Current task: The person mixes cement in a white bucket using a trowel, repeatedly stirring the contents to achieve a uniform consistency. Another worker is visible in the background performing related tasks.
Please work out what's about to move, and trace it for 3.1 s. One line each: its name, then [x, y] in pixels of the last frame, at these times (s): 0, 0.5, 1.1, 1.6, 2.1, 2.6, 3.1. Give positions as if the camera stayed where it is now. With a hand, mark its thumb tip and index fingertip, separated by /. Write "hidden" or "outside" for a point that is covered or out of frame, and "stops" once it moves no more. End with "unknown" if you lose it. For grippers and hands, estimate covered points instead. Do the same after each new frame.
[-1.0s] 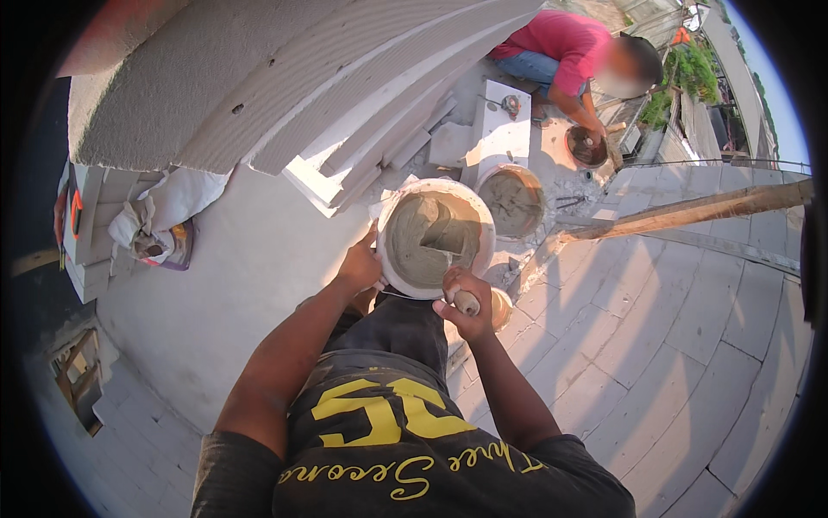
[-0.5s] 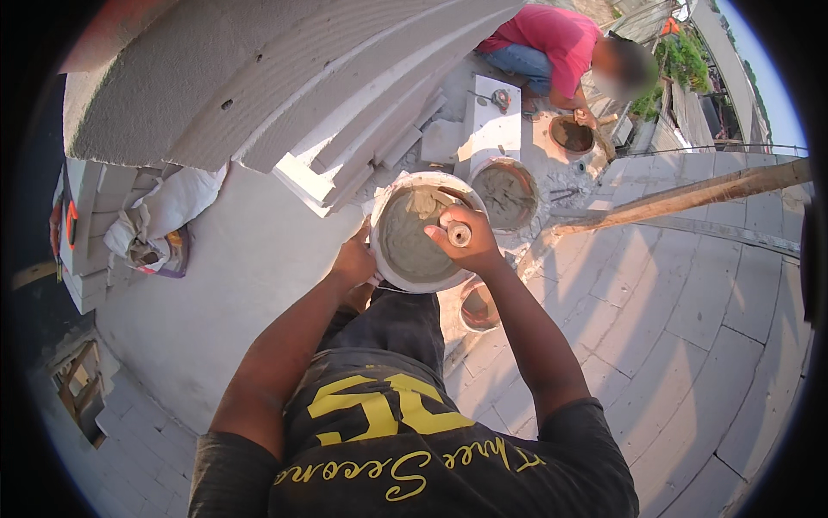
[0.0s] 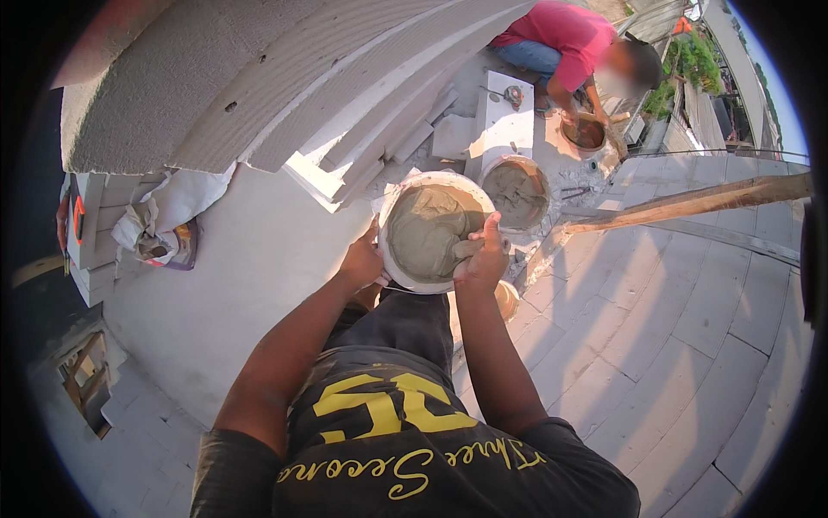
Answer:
wooden-handled trowel: [468, 247] [473, 230] [447, 272] [465, 243] [475, 229] [458, 231] [452, 234]
right hand: [499, 216]/[488, 236] [477, 221]/[475, 236] [428, 293]/[447, 287] [463, 269]/[471, 261] [449, 268]/[468, 258] [440, 263]/[456, 258] [464, 255]/[465, 242]

